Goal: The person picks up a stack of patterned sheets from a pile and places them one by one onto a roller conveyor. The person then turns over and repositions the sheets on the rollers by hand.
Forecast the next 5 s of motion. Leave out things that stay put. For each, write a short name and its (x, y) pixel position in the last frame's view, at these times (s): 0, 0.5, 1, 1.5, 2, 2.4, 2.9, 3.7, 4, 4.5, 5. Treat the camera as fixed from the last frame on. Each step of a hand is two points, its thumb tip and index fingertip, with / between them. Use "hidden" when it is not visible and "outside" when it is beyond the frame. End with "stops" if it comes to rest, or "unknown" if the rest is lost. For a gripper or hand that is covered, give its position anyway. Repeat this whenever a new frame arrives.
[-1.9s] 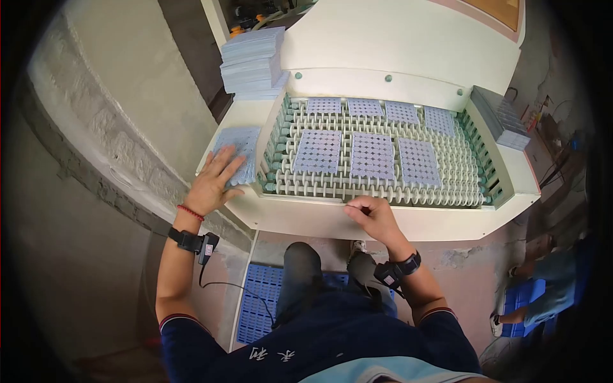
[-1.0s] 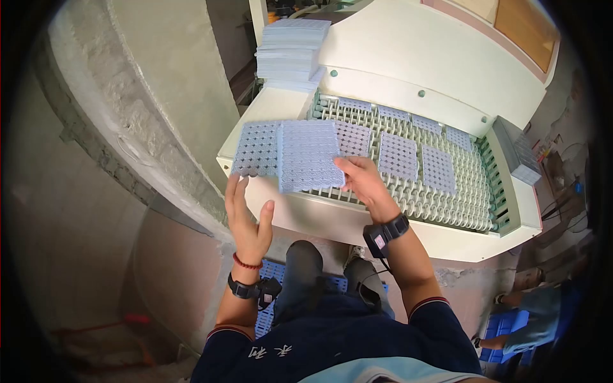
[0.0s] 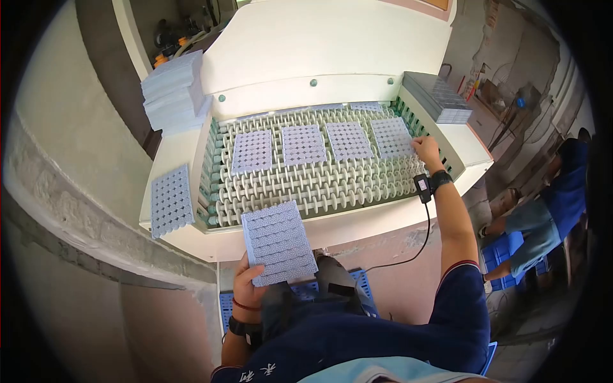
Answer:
thin stack of blue patterned sheets: (279, 243) (275, 242) (242, 278) (247, 253) (248, 255) (269, 241) (275, 241) hidden hidden hidden hidden
blue patterned sheet: (392, 137) (345, 131) stops
blue patterned sheet: hidden hidden (263, 195) (244, 185) stops
blue patterned sheet: hidden hidden hidden hidden (280, 182) (277, 163) stops
blue patterned sheet: hidden hidden hidden hidden (297, 178) (325, 162) stops
blue patterned sheet: hidden hidden hidden hidden hidden hidden (313, 205) (372, 149) stops
blue patterned sheet: hidden hidden hidden hidden hidden hidden hidden (248, 230) (243, 223) (238, 216) (235, 176)
blue patterned sheet: hidden hidden hidden hidden hidden hidden hidden (340, 195) (300, 211) (297, 204) (288, 164)
left hand: (261, 265)/(264, 241) (264, 268)/(259, 244) (223, 304)/(227, 279) (234, 278)/(232, 256) (228, 277)/(234, 256) (256, 264)/(256, 243) (267, 259)/(266, 239) (233, 237)/(240, 230) (230, 248)/(234, 239) (226, 246)/(230, 237) (148, 226)/(160, 223)
right hand: (412, 139)/(416, 140) (308, 249)/(309, 250) (293, 202)/(293, 207) (282, 251)/(283, 253) (347, 179)/(347, 184) (353, 200)/(354, 198) (357, 207)/(356, 212) (378, 207)/(375, 210) (335, 223)/(333, 226) (342, 216)/(336, 221) (358, 214)/(352, 222)

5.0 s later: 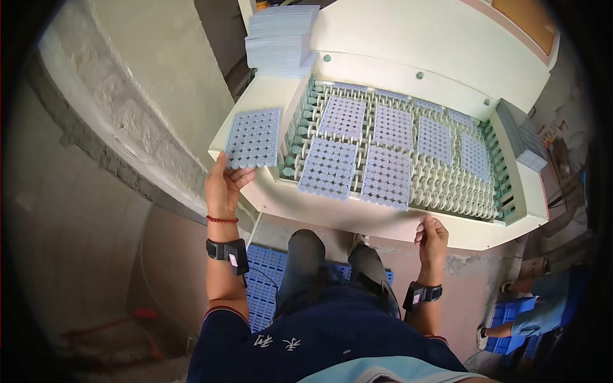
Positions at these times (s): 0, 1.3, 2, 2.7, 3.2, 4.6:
thin stack of blue patterned sheets: (254, 139) (352, 220) (341, 226) (344, 216) (346, 216) hidden
blue patterned sheet: hidden hidden (465, 170) (497, 124) stops
left hand: (221, 155)/(235, 157) (338, 231)/(341, 212) (314, 236)/(329, 218) (325, 233)/(330, 213) (331, 231)/(333, 212) (373, 201)/(370, 175)
right hand: (430, 216)/(422, 222) (381, 243)/(379, 246) (475, 183)/(476, 187) (373, 236)/(371, 238) (375, 234)/(374, 236) (510, 234)/(506, 237)

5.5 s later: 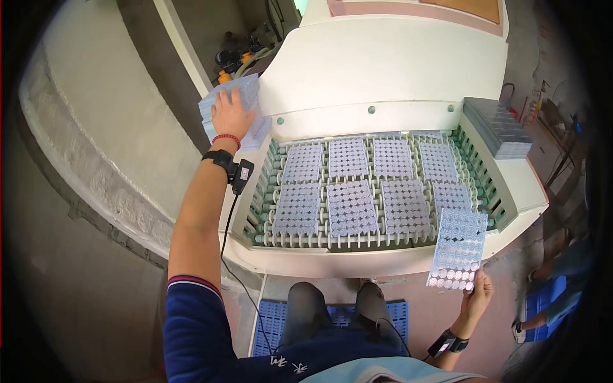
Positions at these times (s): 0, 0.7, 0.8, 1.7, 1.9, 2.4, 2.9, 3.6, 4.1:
blue patterned sheet: (458, 249) (452, 242) (451, 243) (452, 244) (458, 245) (450, 242) (424, 235) (291, 225) (268, 192)
thick stack of blue patterned sheets: (230, 101) (230, 100) (230, 101) (228, 104) (225, 110) (206, 161) (202, 209) stops
left hand: (251, 110)/(234, 87) (215, 96)/(196, 107) (206, 94)/(208, 118) (219, 100)/(224, 103) (215, 111)/(219, 112) (188, 181)/(194, 174) (179, 218)/(195, 214) (173, 224)/(181, 223) (199, 242)/(174, 233)
right hand: (480, 273)/(475, 277) (474, 267)/(469, 268) (474, 268)/(469, 269) (473, 270)/(469, 271) (480, 270)/(475, 270) (473, 265)/(468, 266) (455, 256)/(450, 257) (321, 229)/(320, 233) (224, 192)/(241, 197)

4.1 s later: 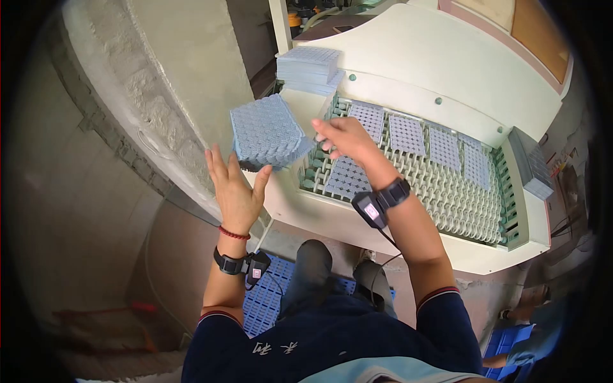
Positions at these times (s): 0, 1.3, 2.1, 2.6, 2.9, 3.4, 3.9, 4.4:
thin stack of blue patterned sheets: hidden (357, 213) (343, 227) (348, 225) (354, 230) (349, 232) (355, 235) (330, 242)
blue patterned sheet: hidden hidden (413, 170) (416, 156) stops
blue patterned sheet: hidden hidden hidden (448, 174) (448, 160) stops
blue patterned sheet: hidden hidden hidden hidden hidden (466, 185) (479, 168) (479, 168)
left hand: (267, 169)/(235, 152) (336, 220)/(350, 210) (325, 233)/(333, 222) (327, 233)/(340, 221) (334, 237)/(343, 228) (330, 239)/(341, 228) (335, 240)/(344, 232) (314, 241)/(327, 233)
right hand: (313, 123)/(320, 135) (378, 235)/(382, 224) (415, 197)/(420, 197) (460, 195)/(458, 198) (440, 205)/(444, 203) (479, 203)/(475, 204) (455, 211)/(456, 210) (384, 235)/(383, 238)

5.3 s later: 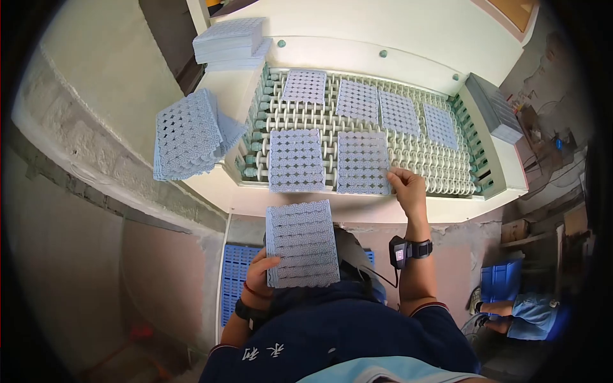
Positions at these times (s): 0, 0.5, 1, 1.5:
thin stack of blue patterned sheets: (302, 244) (315, 234) stops
blue patterned sheet: (363, 163) (381, 151) stops
blue patterned sheet: hidden (339, 209) (411, 160) (414, 153)
blue patterned sheet: hidden hidden (438, 162) (454, 172)
left hand: (276, 259)/(289, 242) (303, 240)/(310, 225) (294, 245)/(301, 229) (283, 251)/(299, 232)
right hand: (390, 175)/(389, 175) (373, 219)/(371, 222) (456, 172)/(454, 176) (468, 196)/(464, 198)

